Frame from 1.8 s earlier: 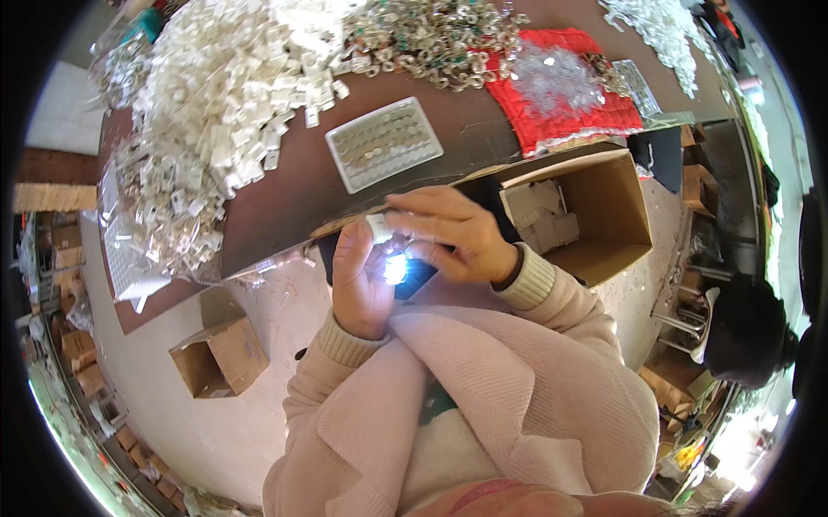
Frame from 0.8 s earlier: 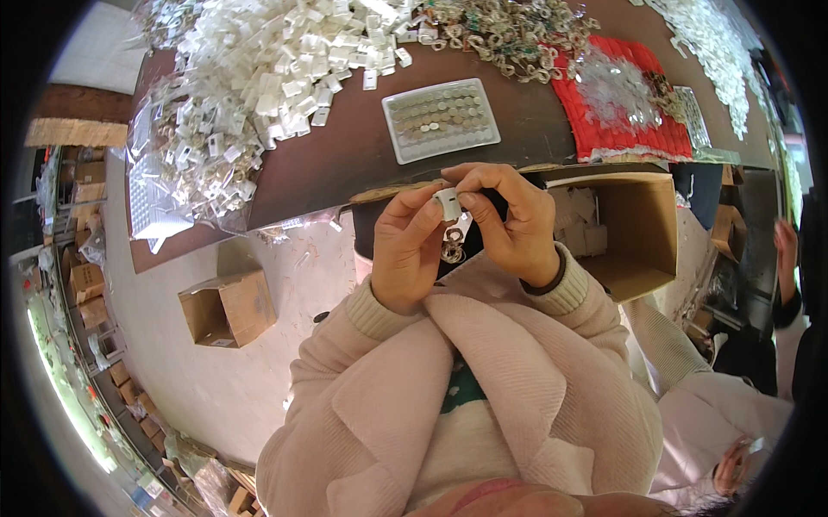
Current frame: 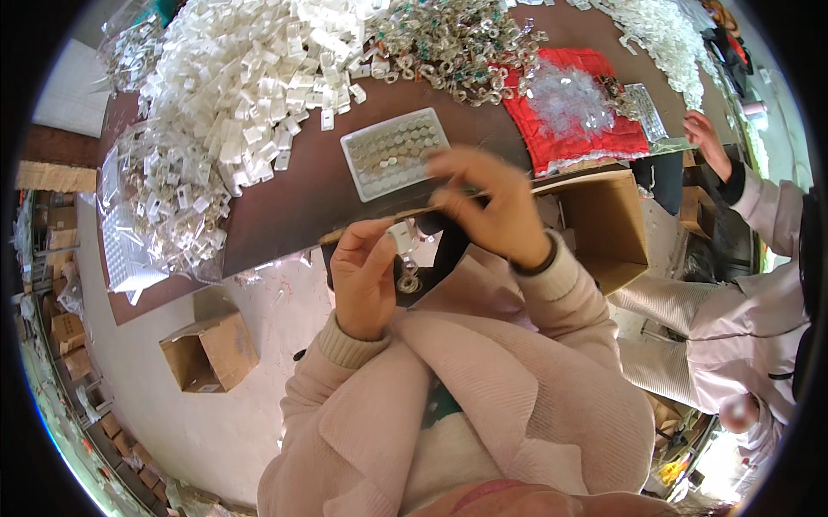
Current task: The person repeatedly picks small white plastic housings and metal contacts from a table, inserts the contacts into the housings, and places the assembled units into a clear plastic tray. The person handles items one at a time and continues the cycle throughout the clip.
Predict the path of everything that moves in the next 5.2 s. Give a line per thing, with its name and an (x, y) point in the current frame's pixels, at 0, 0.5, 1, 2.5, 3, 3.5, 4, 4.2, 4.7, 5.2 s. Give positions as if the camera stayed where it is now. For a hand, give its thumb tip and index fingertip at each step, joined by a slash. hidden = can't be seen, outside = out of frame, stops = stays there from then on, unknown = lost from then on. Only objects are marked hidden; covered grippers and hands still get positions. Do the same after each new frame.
white plastic housing with LED ring charm: (401, 239) (390, 233) (381, 221) (326, 232) (325, 239) (316, 261) (316, 276) (317, 282) stops
white hinged plastic housing: hidden hidden hidden (358, 70) (335, 208) (330, 228) (322, 241) (324, 246) (316, 246) (322, 240)
green LED circuit with ring charms: hidden (536, 78) (460, 190) (381, 66) (351, 194) (351, 243) (347, 257) (349, 258) (345, 258) (366, 246)
left hand: (379, 238)/(383, 218) (381, 225)/(397, 215) (389, 214)/(398, 196) (337, 217)/(336, 196) (338, 234)/(322, 195) (330, 250)/(324, 232) (341, 258)/(322, 253) (349, 263)/(323, 258) (340, 259)/(315, 256) (338, 261)/(317, 257)
right hand: (449, 183)/(445, 163) (538, 82)/(539, 77) (472, 179)/(472, 165) (384, 68)/(379, 66) (361, 197)/(351, 186) (371, 238)/(357, 229) (369, 251)/(358, 244) (370, 256)/(360, 247) (364, 268)/(347, 252) (365, 254)/(370, 238)

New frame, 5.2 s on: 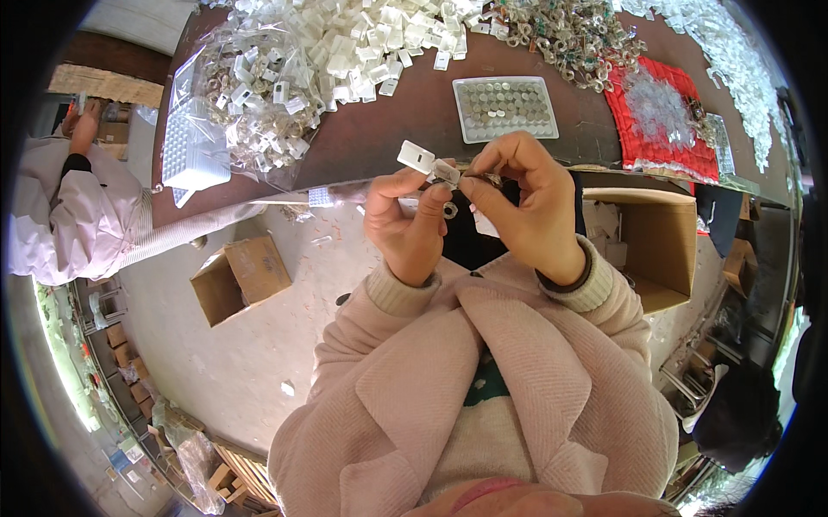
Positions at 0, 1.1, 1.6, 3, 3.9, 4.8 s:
white plastic housing with LED ring charm: (409, 207) (418, 174) (424, 180) hidden hidden hidden
white hinged plastic housing: (426, 163) (442, 144) (452, 141) (451, 139) (456, 151) (463, 177)
green LED circuit with ring charms: (471, 178) (461, 183) (468, 191) (469, 188) (471, 203) (468, 220)
left hand: (436, 188)/(416, 178) (433, 159)/(432, 151) (447, 165)/(444, 154) (444, 158)/(450, 154) (441, 169)/(448, 164) (440, 177)/(461, 165)
right hand: (468, 186)/(479, 170) (510, 120)/(507, 109) (478, 166)/(473, 151) (477, 156)/(466, 141) (477, 171)/(470, 156) (474, 194)/(467, 177)

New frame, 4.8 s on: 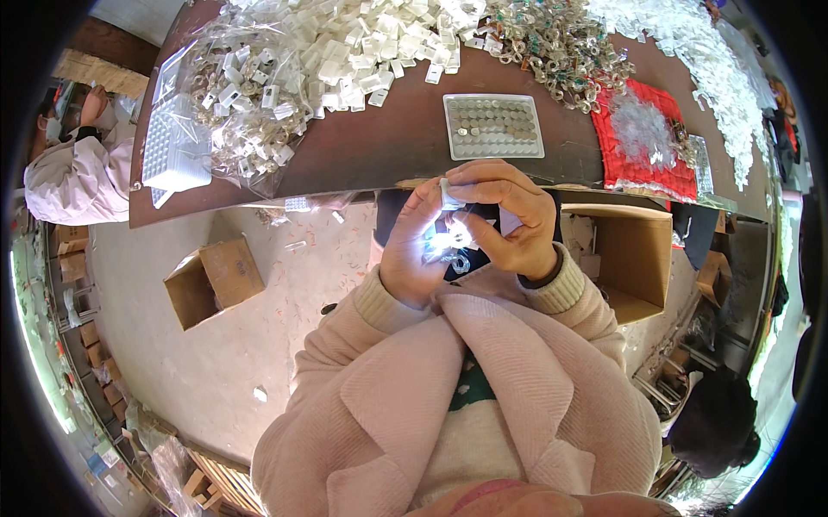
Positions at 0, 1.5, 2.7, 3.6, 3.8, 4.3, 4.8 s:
white hinged plastic housing: (450, 194) (480, 198) (480, 200) (406, 181) (403, 187) hidden hidden
white hinged plastic housing: hidden hidden hidden (445, 59) (446, 55) (430, 152) (428, 150)
green LED circuit with ring charms: (453, 237) (486, 229) (477, 235) (412, 213) (405, 215) (442, 211) (434, 208)
left hand: (427, 193)/(448, 181) (463, 187)/(475, 181) (463, 203)/(469, 187) (389, 161)/(412, 158) (396, 161)/(404, 166) (430, 163)/(435, 149) (430, 160)/(436, 151)
right hand: (460, 212)/(456, 195) (626, 158)/(627, 155) (497, 193)/(497, 187) (463, 61)/(449, 54) (459, 58)/(447, 54) (465, 153)/(464, 138) (516, 31)/(527, 31)

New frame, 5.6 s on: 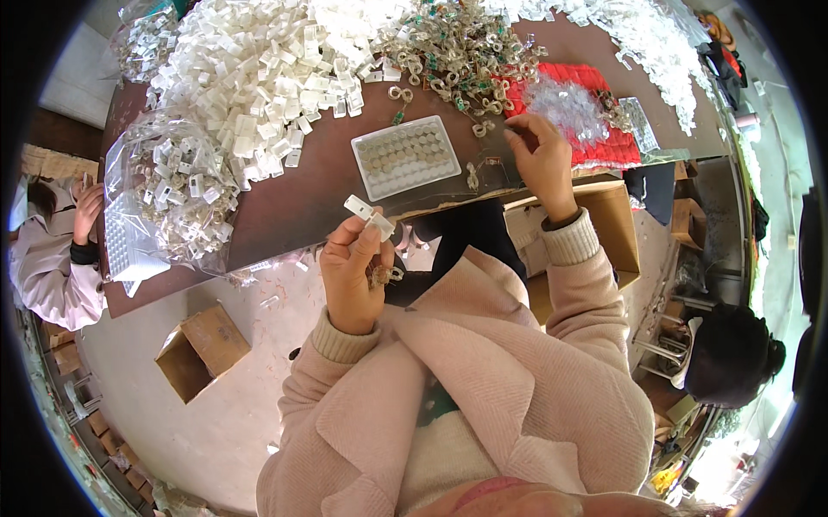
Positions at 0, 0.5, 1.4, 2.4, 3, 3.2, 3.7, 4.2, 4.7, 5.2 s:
white hinged plastic housing: hidden hidden (356, 257) (332, 252) (339, 255) (343, 257) (343, 270) hidden hidden hidden
white hinged plastic housing: (369, 216) (393, 224) (373, 238) (336, 227) (353, 235) (350, 234) (351, 244) (360, 234) (349, 217) (342, 210)
green LED circuit with ring charms: (489, 165) (489, 194) (405, 237) (372, 231) (372, 239) (373, 248) (376, 261) (406, 248) (384, 249) (374, 236)
left hand: (368, 228)/(379, 213) (394, 239)/(400, 219) (389, 250)/(367, 237) (356, 235)/(337, 232) (365, 249)/(354, 223) (367, 256)/(350, 238) (366, 264)/(343, 256) (370, 257)/(351, 246) (350, 240)/(344, 229) (336, 228)/(336, 219)
right hand: (504, 134)/(510, 127) (491, 184)/(488, 161) (417, 238)/(403, 229) (399, 229)/(381, 216) (390, 242)/(384, 230) (390, 259)/(379, 241) (392, 273)/(381, 259) (399, 255)/(399, 247) (380, 253)/(373, 240) (393, 168)/(383, 159)

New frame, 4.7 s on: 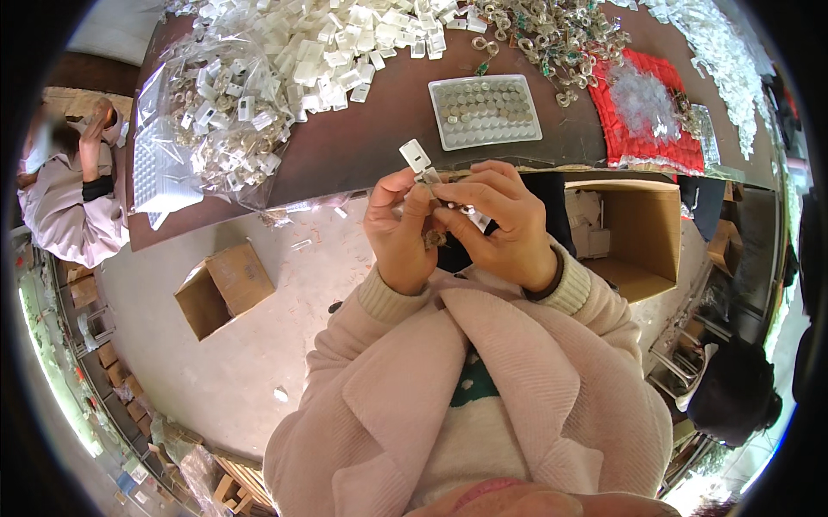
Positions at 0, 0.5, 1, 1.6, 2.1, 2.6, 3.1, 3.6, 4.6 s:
white hinged plastic housing: (419, 163) (410, 155) (409, 153) (420, 147) (423, 142) (421, 146) (412, 149) (415, 147) (432, 193)
green LED circuit with ring charms: (454, 204) (443, 188) (441, 187) (443, 195) (446, 199) (445, 199) (438, 193) (443, 199) (453, 244)
left hand: (416, 188)/(410, 175) (401, 173)/(402, 164) (401, 172)/(402, 161) (409, 175)/(413, 159) (416, 169)/(422, 157) (414, 167)/(420, 158) (400, 164)/(405, 154) (407, 168)/(412, 158) (411, 191)/(431, 177)
right hand: (449, 207)/(446, 192) (468, 120)/(460, 109) (466, 128)/(460, 116) (446, 169)/(437, 155) (444, 161)/(429, 146) (449, 165)/(426, 139) (458, 117)/(446, 104) (437, 159)/(434, 152) (449, 204)/(444, 190)

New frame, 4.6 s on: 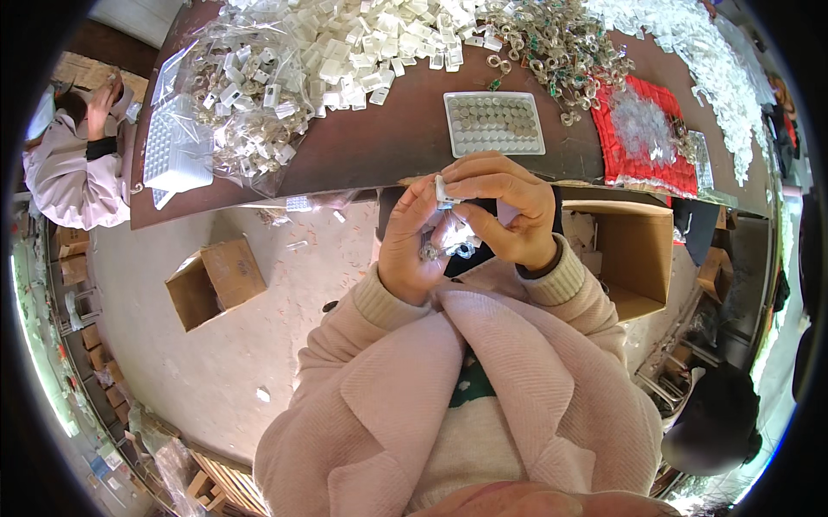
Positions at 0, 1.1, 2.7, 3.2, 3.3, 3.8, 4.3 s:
white hinged plastic housing: (442, 193) (446, 195) (332, 236) (424, 238) (406, 232) (340, 217) (419, 251)
green LED circuit with ring charms: (458, 242) (456, 249) (342, 249) (423, 267) (404, 266) (347, 225) (410, 282)
left hand: (422, 190)/(442, 179) (424, 184)/(441, 177) (318, 224)/(323, 222) (411, 229)/(419, 232) (393, 225)/(405, 229) (328, 212)/(331, 206) (406, 245)/(409, 241)
right hand: (458, 205)/(455, 189) (463, 208)/(457, 196) (412, 260)/(403, 233) (625, 169)/(628, 159) (621, 162)/(625, 151) (618, 148)/(621, 141) (635, 143)/(635, 138)

